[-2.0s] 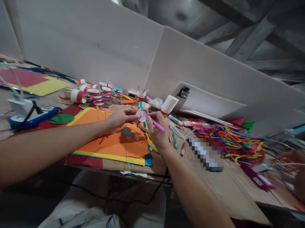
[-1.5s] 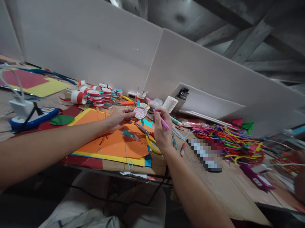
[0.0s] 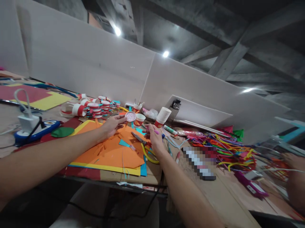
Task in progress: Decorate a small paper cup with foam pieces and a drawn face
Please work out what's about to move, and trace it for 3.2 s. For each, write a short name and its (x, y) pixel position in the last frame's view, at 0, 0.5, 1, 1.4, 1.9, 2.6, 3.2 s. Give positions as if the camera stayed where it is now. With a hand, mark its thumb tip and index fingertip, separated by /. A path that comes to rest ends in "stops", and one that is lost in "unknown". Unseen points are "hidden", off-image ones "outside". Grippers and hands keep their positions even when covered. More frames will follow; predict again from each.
round paper cup piece with pink drawing and teal tabs: (130, 117) (130, 116) (130, 117) (130, 118) (126, 115) (135, 123) (137, 126)
pink marker: (155, 131) (151, 132) stops
left hand: (129, 118)/(128, 118) (129, 117)/(127, 116) (127, 116)/(126, 117) (128, 117)/(127, 117) (124, 114)/(122, 115) (133, 121)/(132, 120) (134, 124)/(133, 125)
right hand: (149, 124)/(145, 127) (145, 129)/(144, 128) (146, 128)/(144, 128) (145, 129)/(142, 128) (145, 129)/(142, 128) (142, 126)/(141, 129) (141, 126)/(142, 133)

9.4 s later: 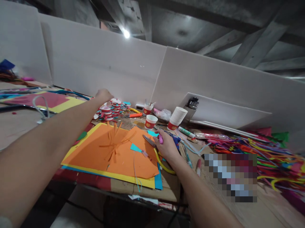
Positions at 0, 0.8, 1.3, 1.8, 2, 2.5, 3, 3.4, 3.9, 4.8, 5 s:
pink marker: (160, 138) (150, 136) stops
green foam circle: (81, 136) (81, 136) (81, 136) (81, 136) (81, 136) (107, 133) (131, 131) (150, 129) (150, 126) (134, 145) (134, 145)
left hand: (112, 98)/(111, 99) (111, 96)/(111, 99) (135, 124)/(134, 128) (142, 162)/(136, 159) (139, 189)/(133, 178) (141, 205)/(135, 187) (131, 119)/(132, 118) (151, 130)/(151, 130) (152, 126)/(150, 127) unknown
right hand: (154, 137)/(153, 133) (158, 140)/(156, 138) (146, 135)/(146, 135) (76, 140)/(81, 125) (52, 151)/(69, 131) (67, 142)/(68, 143) (132, 115)/(130, 113) (152, 128)/(151, 125) (152, 128)/(151, 130) (159, 132)/(159, 131) (161, 129)/(162, 129)

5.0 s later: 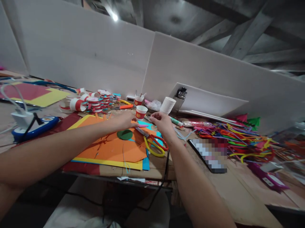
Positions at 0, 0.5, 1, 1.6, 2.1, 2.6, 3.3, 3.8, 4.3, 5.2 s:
pink marker: (141, 126) (139, 118) (143, 118) (143, 117) (142, 119) (143, 117) (143, 117) (143, 118) (142, 124) (142, 124)
left hand: (139, 125)/(136, 123) (136, 120)/(138, 120) (137, 120)/(138, 120) (136, 119)/(139, 120) (134, 121)/(138, 120) (138, 120)/(139, 121) (136, 119)/(138, 121) (137, 122)/(138, 121) unknown
right hand: (150, 117)/(151, 118) (156, 116)/(155, 117) (155, 115)/(155, 115) (152, 116)/(152, 116) (150, 116)/(151, 117) (150, 115)/(151, 114) (149, 115)/(148, 115) (149, 114)/(148, 115) (151, 125)/(150, 126) (112, 132)/(115, 132)

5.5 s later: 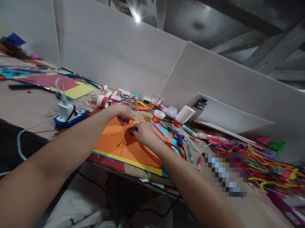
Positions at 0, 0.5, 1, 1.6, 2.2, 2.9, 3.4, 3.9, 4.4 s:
bunch of thin orange foam strips: (125, 129) (129, 127) (128, 124) (133, 120) (133, 123) (133, 123) (134, 123) (153, 116) (166, 119)
left hand: (138, 123)/(127, 125) (128, 137)/(125, 129) (123, 129)/(123, 125) (129, 121)/(127, 121) (127, 125)/(126, 124) (131, 126)/(126, 122) (129, 125)/(126, 123) (149, 121)/(146, 119) (154, 129)/(152, 127)
right hand: (132, 130)/(134, 130) (137, 133)/(139, 128) (136, 135)/(137, 131) (141, 131)/(142, 127) (140, 133)/(142, 129) (142, 132)/(144, 128) (142, 132)/(143, 129) (147, 118)/(144, 125) (157, 114)/(159, 119)

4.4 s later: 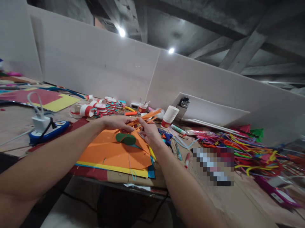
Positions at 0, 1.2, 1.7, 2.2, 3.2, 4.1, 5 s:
bunch of thin orange foam strips: (141, 118) (140, 123) (144, 126) (132, 119) (118, 115) (117, 116) (121, 115)
left hand: (136, 130)/(136, 130) (141, 130)/(139, 133) (140, 138)/(142, 139) (136, 113)/(136, 118) (122, 105)/(123, 107) (122, 107)/(122, 108) (128, 107)/(129, 109)
right hand: (137, 116)/(142, 121) (137, 119)/(139, 122) (139, 124)/(142, 127) (143, 113)/(144, 113) (136, 125)/(135, 123) (129, 118)/(131, 116) (129, 96)/(132, 96)

